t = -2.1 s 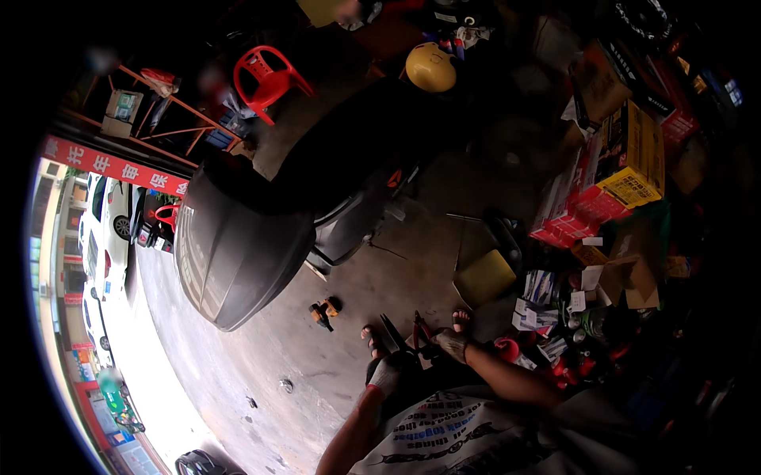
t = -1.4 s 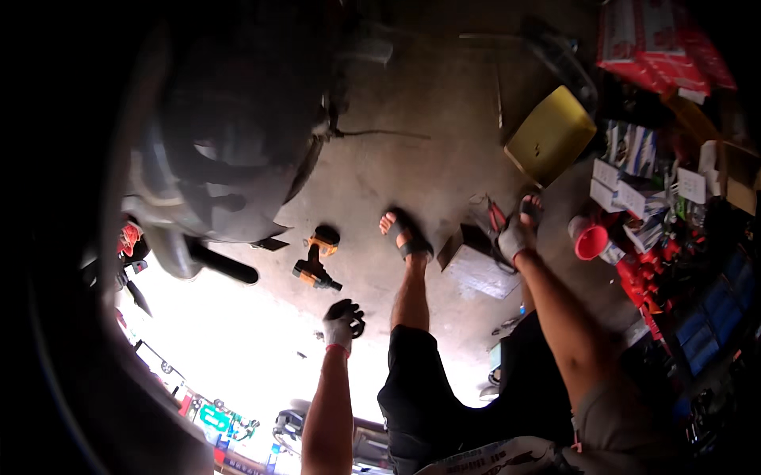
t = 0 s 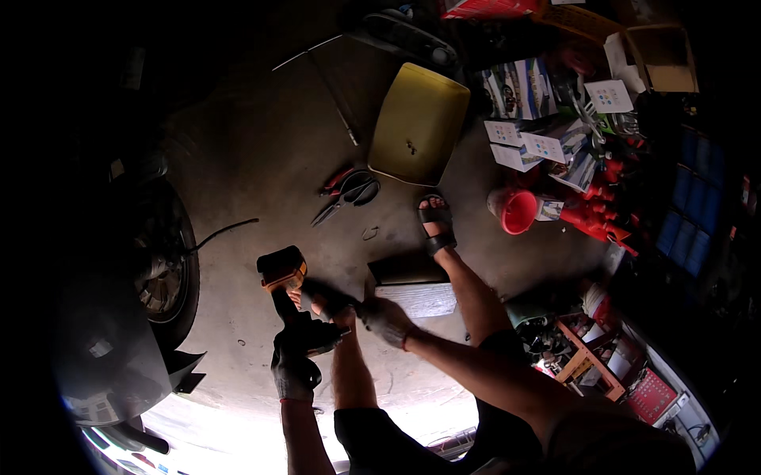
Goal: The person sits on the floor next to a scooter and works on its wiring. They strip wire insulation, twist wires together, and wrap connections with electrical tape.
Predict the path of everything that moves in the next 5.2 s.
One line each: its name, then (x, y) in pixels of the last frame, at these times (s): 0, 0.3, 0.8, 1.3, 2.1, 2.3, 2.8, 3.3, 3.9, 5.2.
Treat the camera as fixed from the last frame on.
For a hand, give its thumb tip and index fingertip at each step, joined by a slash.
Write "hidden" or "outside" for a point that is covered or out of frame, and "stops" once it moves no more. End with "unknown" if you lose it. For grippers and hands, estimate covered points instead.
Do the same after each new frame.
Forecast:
orange and black impact wrench: (294, 306) (370, 262) (493, 191) (498, 177) (505, 169) stops
roll of black electrical tape: (307, 374) (396, 330) (506, 222) (509, 215) hidden hidden hidden (583, 360) (585, 385) (353, 171)
small metal socket: (359, 309) (525, 253) (548, 319) (537, 368) (486, 431) (499, 426) (561, 380) hidden hidden hidden
left hand: (282, 339)/(295, 329) (359, 295)/(365, 285) (475, 201)/(474, 197) (483, 200)/(474, 195) (248, 299)/(248, 291) (251, 300)/(241, 289) (547, 304)/(538, 294) (564, 354)/(556, 335) (539, 377)/(513, 375) (431, 314)/(428, 307)
right hand: (368, 306)/(368, 308) (525, 262)/(519, 257) (542, 328)/(542, 321) (532, 371)/(532, 365) (485, 431)/(476, 436) (498, 422)/(492, 425) (566, 372)/(561, 374) (560, 358)/(556, 357) (551, 318)/(547, 314) (367, 181)/(372, 176)

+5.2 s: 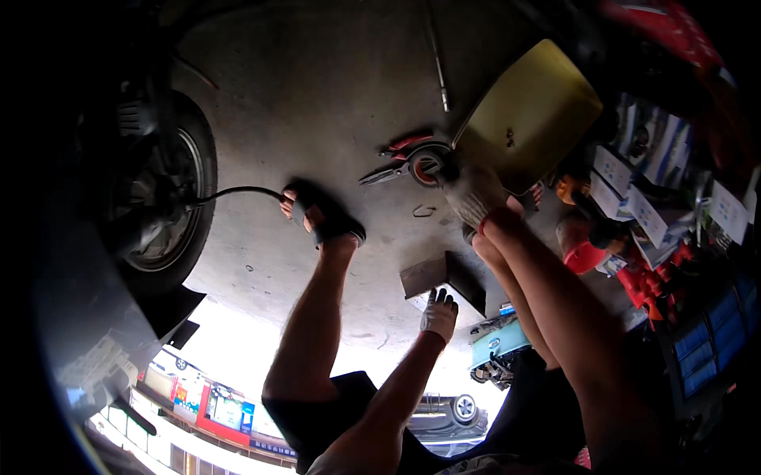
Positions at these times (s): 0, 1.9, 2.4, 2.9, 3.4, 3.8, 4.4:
roll of black electrical tape: (428, 166) hidden hidden hidden hidden (370, 126) (370, 126)
dirty white work glove: hidden hidden hidden hidden (413, 97) (538, 93) (403, 73)
dirty white work glove with red cuff: hidden hidden hidden hidden hidden (474, 181) (391, 98)
left hand: (451, 316)/(452, 306) (394, 126)/(378, 107) (438, 115)/(438, 96) (415, 87)/(423, 78) (438, 72)/(457, 70) (490, 165)/(527, 159) (454, 150)/(454, 121)
right hand: (440, 172)/(448, 165) (366, 120)/(354, 117) (345, 223)/(341, 199) (375, 136)/(372, 133) (421, 111)/(432, 98) (544, 92)/(547, 96) (416, 87)/(413, 79)

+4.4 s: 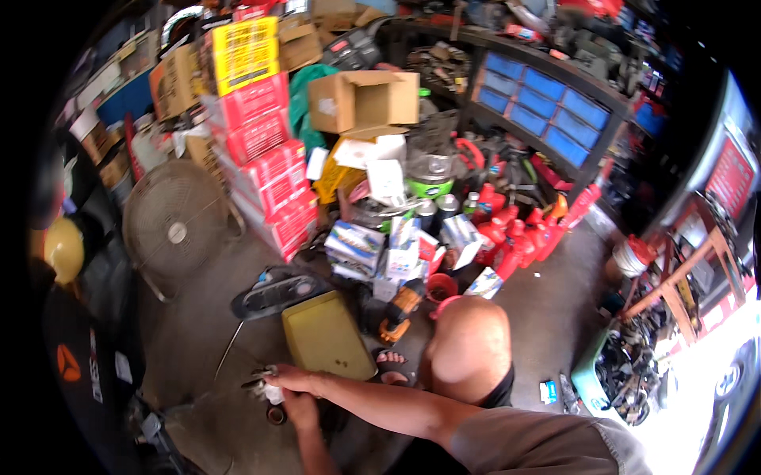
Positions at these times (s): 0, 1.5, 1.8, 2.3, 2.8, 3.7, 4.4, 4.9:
dirty white work glove: (262, 374) (279, 374) (294, 373) (329, 371) (314, 369) (207, 424) (267, 467) (290, 449)
dirty white work glove with red cuff: (271, 391) hidden (302, 405) (341, 395) (322, 400) (317, 436) (316, 428) (316, 422)
left hand: (305, 382)/(293, 371) (275, 389)/(295, 365) (295, 385)/(321, 384) (325, 410)/(325, 401) (304, 411)/(307, 409) (285, 444)/(282, 441) outside/(246, 469) (237, 462)/(246, 455)
right hand: (270, 374)/(272, 375) (281, 379)/(284, 374) (294, 378)/(303, 386) (326, 371)/(330, 367) (313, 374)/(315, 380) (205, 435)/(216, 432) (266, 463)/(269, 453) (325, 414)/(329, 408)

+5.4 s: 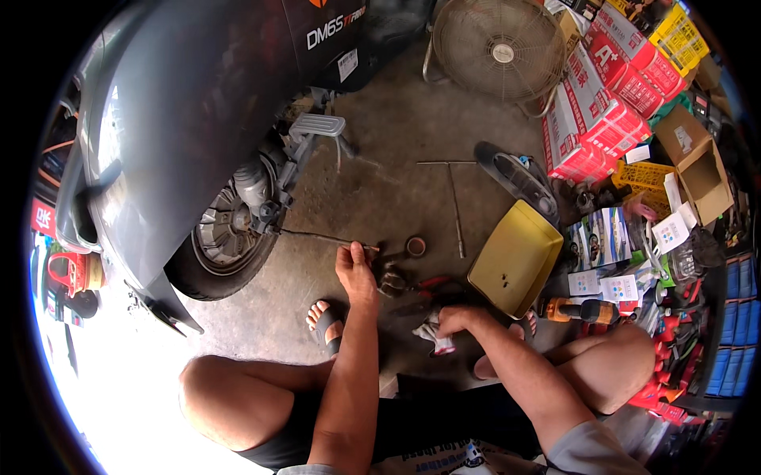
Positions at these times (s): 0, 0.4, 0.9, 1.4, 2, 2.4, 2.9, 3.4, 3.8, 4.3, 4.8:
large black scissors: (428, 305) (428, 305) (431, 304) (428, 266) (389, 286) (388, 291) (366, 298) (358, 300) (353, 291) (358, 297) (362, 295)
left hand: (354, 241)/(363, 251) (354, 243)/(364, 250) (350, 243)/(360, 245) (359, 246)/(366, 249) (372, 242)/(371, 246) (372, 245)/(363, 247) (367, 246)/(367, 247) (369, 253)/(364, 251) stops
right hand: (442, 335)/(446, 331) (460, 293)/(457, 287) (451, 304)/(447, 293) (451, 251)/(467, 255) (447, 266)/(465, 258) (448, 269)/(462, 259) (444, 283)/(453, 255) (440, 288)/(448, 256) stops

